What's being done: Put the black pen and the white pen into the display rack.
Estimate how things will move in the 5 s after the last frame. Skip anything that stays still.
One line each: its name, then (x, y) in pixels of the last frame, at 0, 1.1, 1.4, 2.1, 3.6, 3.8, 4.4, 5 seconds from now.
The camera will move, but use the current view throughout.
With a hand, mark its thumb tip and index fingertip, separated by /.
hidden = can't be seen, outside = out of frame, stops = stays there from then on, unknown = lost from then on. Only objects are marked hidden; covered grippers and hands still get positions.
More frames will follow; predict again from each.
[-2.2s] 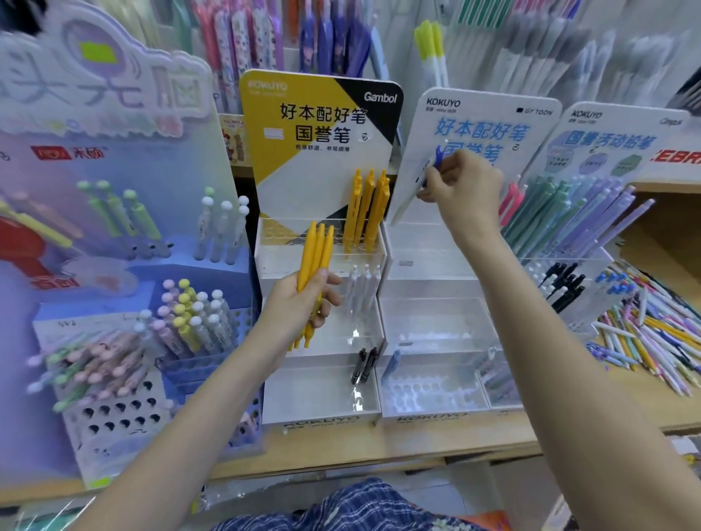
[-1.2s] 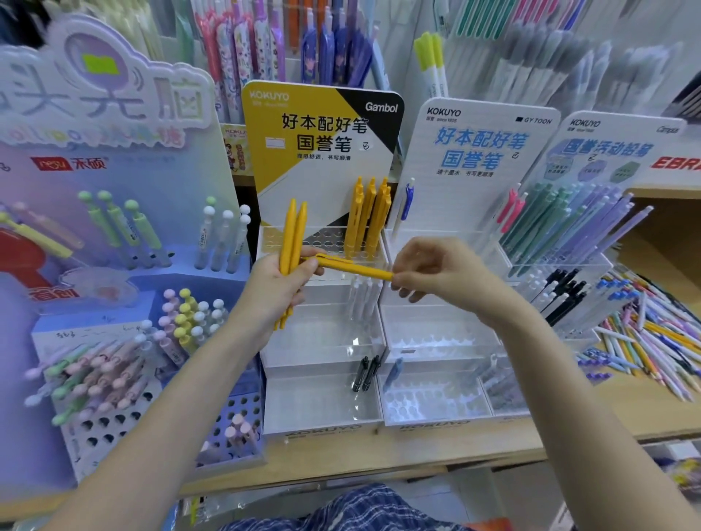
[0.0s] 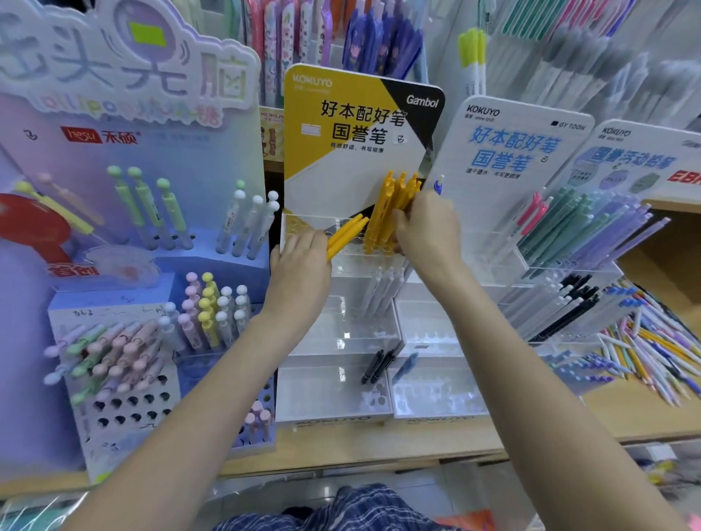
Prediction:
yellow pen: (344, 240) (381, 248) (387, 257) (378, 188) (364, 208) stops
yellow pen: (337, 237) (329, 191) (345, 186) (327, 223) (332, 214) (369, 206) (390, 238) (386, 195)
left hand: (322, 252)/(321, 244) (349, 225)/(352, 225) (360, 221)/(368, 211) (322, 230)/(311, 248) (330, 227)/(326, 236) (348, 221)/(359, 223) (331, 213)/(334, 184) (315, 255)/(329, 224)
right hand: (409, 205)/(408, 219) (391, 257)/(390, 254) (373, 239)/(369, 238) (383, 175)/(388, 177) (361, 173)/(365, 164) (393, 179)/(392, 181) (383, 223)/(390, 181) (403, 167)/(400, 160)

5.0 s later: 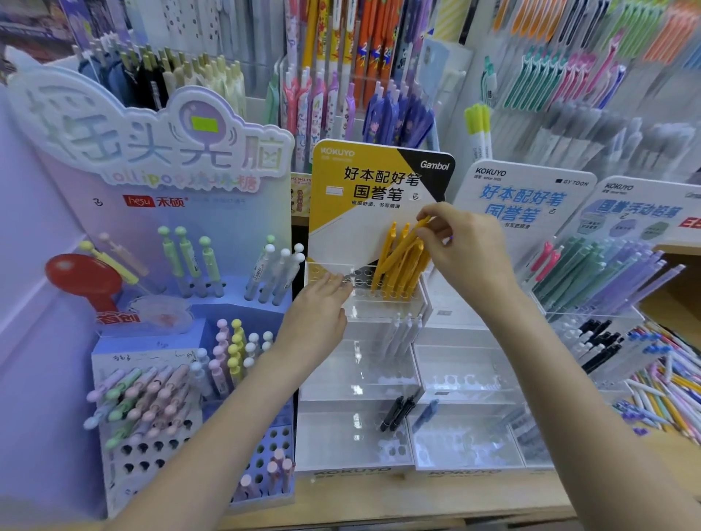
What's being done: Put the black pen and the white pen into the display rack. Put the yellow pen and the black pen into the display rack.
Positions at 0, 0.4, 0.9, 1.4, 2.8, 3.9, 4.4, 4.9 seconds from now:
yellow pen: (403, 247) (398, 254) (398, 262) hidden hidden hidden hidden hidden
pile of assorted pens: (668, 383) (668, 383) (668, 383) (668, 383) (668, 361) (651, 356) (655, 354) (625, 357)
left hand: (336, 301)/(349, 272) (339, 301)/(350, 269) (329, 325)/(342, 299) (460, 338)/(469, 324) (659, 426)/(639, 384) (655, 423)/(600, 377) (688, 412)/(650, 371) (656, 330)/(641, 310)
right hand: (419, 223)/(416, 216) (406, 224)/(402, 217) (383, 236)/(390, 238) (618, 332)/(608, 326) outside outside outside (697, 332)/(696, 325)

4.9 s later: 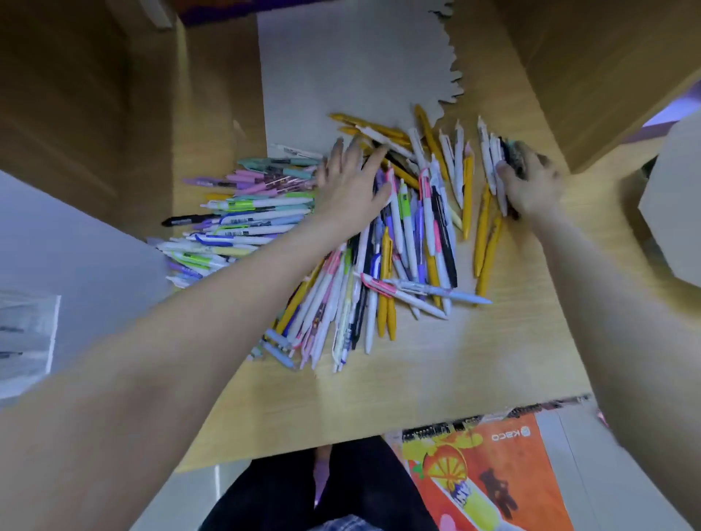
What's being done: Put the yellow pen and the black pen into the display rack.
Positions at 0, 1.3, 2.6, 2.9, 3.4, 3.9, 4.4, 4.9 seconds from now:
pile of assorted pens: (345, 235) (344, 240) (312, 276) stops
bunch of yellow, white, black and green pens: hidden hidden (529, 244) (310, 217) outside outside outside outside
white pen with pink clip: hidden hidden (403, 169) (193, 315) outside outside outside outside
light blue pen: hidden hidden (414, 181) (151, 257) outside hidden outside outside
black pen: hidden hidden hidden (166, 416) outside outside outside outside
yellow pen: hidden hidden hidden (195, 372) outside outside hidden hidden
left hand: (387, 180)/(380, 142) (444, 318)/(481, 273) (424, 171)/(424, 187) (210, 259)/(235, 282) outside outside outside outside
right hand: (495, 162)/(516, 144) (459, 227)/(500, 168) (510, 257)/(515, 260) (265, 240)/(289, 263) outside outside outside outside

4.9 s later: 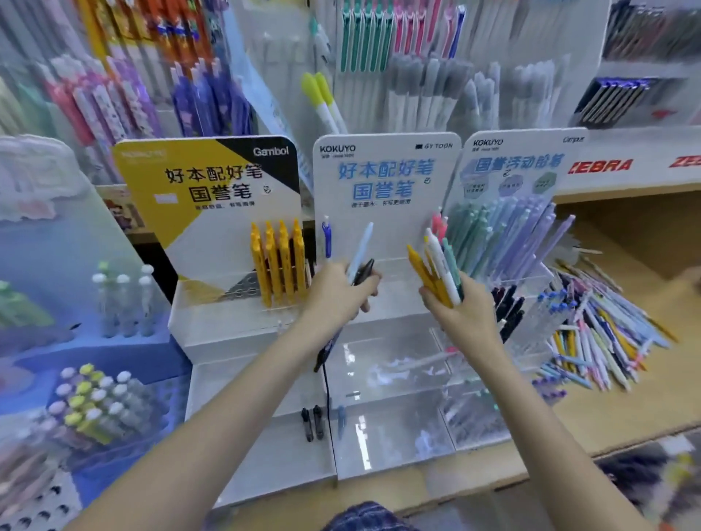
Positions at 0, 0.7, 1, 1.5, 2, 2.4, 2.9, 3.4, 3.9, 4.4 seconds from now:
bunch of yellow, white, black and green pens: (438, 272) (484, 303) (482, 275) (481, 247) (482, 194) (467, 194) (442, 214) (425, 213) (445, 187) (417, 191)
white pen with pink clip: (416, 365) (433, 354) (426, 313) (426, 285) (453, 238) (428, 225) (424, 222) (422, 232) (420, 241) (420, 241)
light blue pen: (357, 261) (408, 343) (383, 303) (395, 295) (357, 281) (354, 278) stops
black pen: (343, 315) (397, 354) (378, 320) (381, 311) (359, 299) (345, 292) stops
yellow pen: hidden (326, 386) (367, 311) (348, 328) (281, 335) (273, 328) (267, 321) (267, 323) (265, 324) (267, 336)
left hand: (375, 274)/(377, 278) (407, 362)/(400, 356) (398, 333)/(394, 326) (398, 304)/(390, 285) (358, 284)/(346, 281) (356, 287)/(343, 285) stops
right hand: (420, 287)/(429, 288) (477, 325)/(480, 317) (447, 292)/(468, 300) (446, 257)/(461, 263) (455, 206)/(469, 215) (439, 203)/(444, 213) (423, 222)/(433, 233) (419, 226)/(436, 214) (430, 212)/(441, 209) (424, 207)/(427, 199)

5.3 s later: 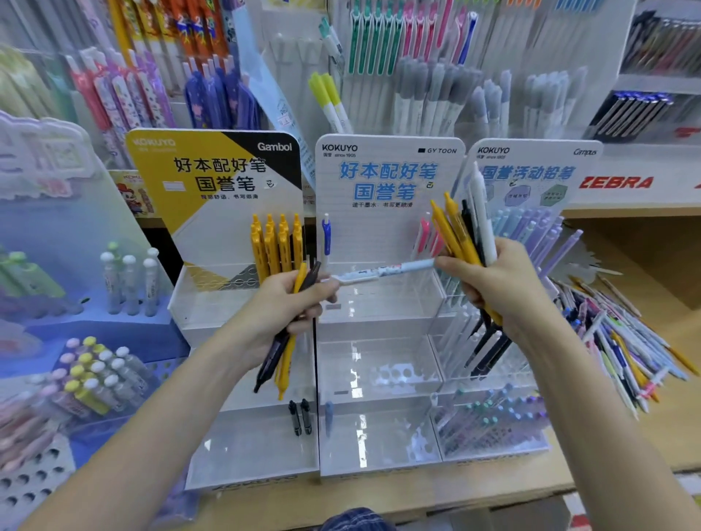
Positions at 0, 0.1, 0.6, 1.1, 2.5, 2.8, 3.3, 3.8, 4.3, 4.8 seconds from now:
bunch of yellow, white, black and green pens: (469, 241) (455, 251) (390, 282) (514, 361) (429, 356) (445, 341) (422, 342) (288, 358) (334, 424) (327, 429)
light blue pen: (383, 272) (379, 276) (383, 337) (461, 377) hidden hidden hidden hidden hidden hidden
black pen: (285, 328) (288, 324) (341, 288) (336, 377) (379, 369) (349, 366) (341, 353) (273, 432) (288, 418) (284, 414)
yellow pen: (290, 334) (295, 332) (325, 291) (292, 383) (376, 359) (338, 358) (251, 380) (221, 382) (247, 369) (141, 412)
left hand: (338, 284)/(338, 285) (334, 272)/(334, 275) (367, 283)/(355, 310) (352, 380)/(344, 364) (399, 388)/(381, 374) (372, 379)/(349, 376) (295, 345)/(296, 352) (273, 379)/(255, 387) (233, 398)/(248, 367) (215, 386)/(235, 373)
right hand: (437, 259)/(448, 264) (426, 276)/(432, 278) (369, 315)/(382, 313) (471, 369)/(490, 397) (395, 363)/(412, 385) (409, 343)/(413, 358) (389, 359)/(394, 364) (269, 395)/(278, 395) (305, 417)/(306, 433) (299, 413)/(305, 416)

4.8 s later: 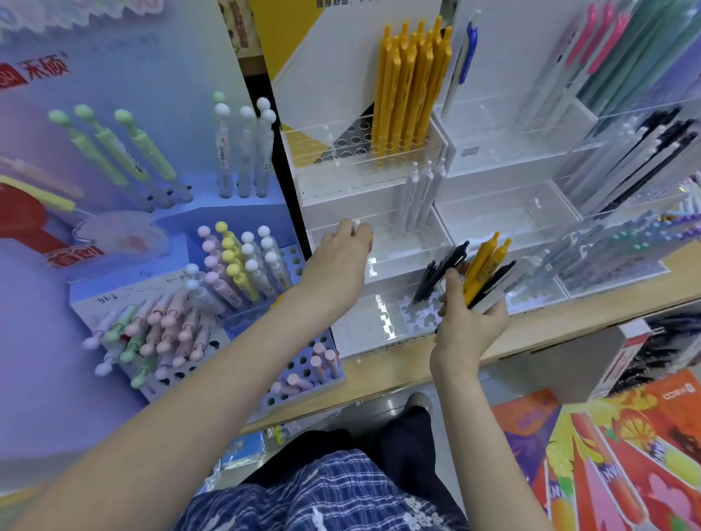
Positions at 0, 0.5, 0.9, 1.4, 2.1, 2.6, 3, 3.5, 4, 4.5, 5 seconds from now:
bunch of yellow, white, black and green pens: (493, 276) (498, 285) (467, 290) (471, 208) (473, 109) outside (521, 12) (468, 16) (514, 4) (548, 1) outside
black pen: (444, 270) (457, 285) (443, 286) stops
yellow pen: (283, 298) (287, 296) (287, 295) (400, 245) (440, 176) (474, 46) (451, 64) (406, 71) (348, 87) (362, 89) (367, 91)
left hand: (346, 262)/(364, 246) (348, 264)/(362, 244) (350, 262)/(362, 246) (422, 249)/(439, 245) (423, 145)/(419, 117) (338, 162)/(350, 144) (329, 166)/(345, 146) (342, 160)/(347, 136) (357, 104)/(357, 106) (370, 119)/(357, 125) (372, 84)/(367, 78)
right hand: (452, 269)/(464, 269) (466, 285)/(472, 295) (446, 294)/(455, 302) (427, 233)/(455, 242) (443, 160)/(456, 164) (486, 28)/(507, 35) (461, 46)/(481, 66) (401, 57)/(431, 76) (453, 31)/(466, 72) (487, 36)/(505, 56) (481, 38)/(504, 59)

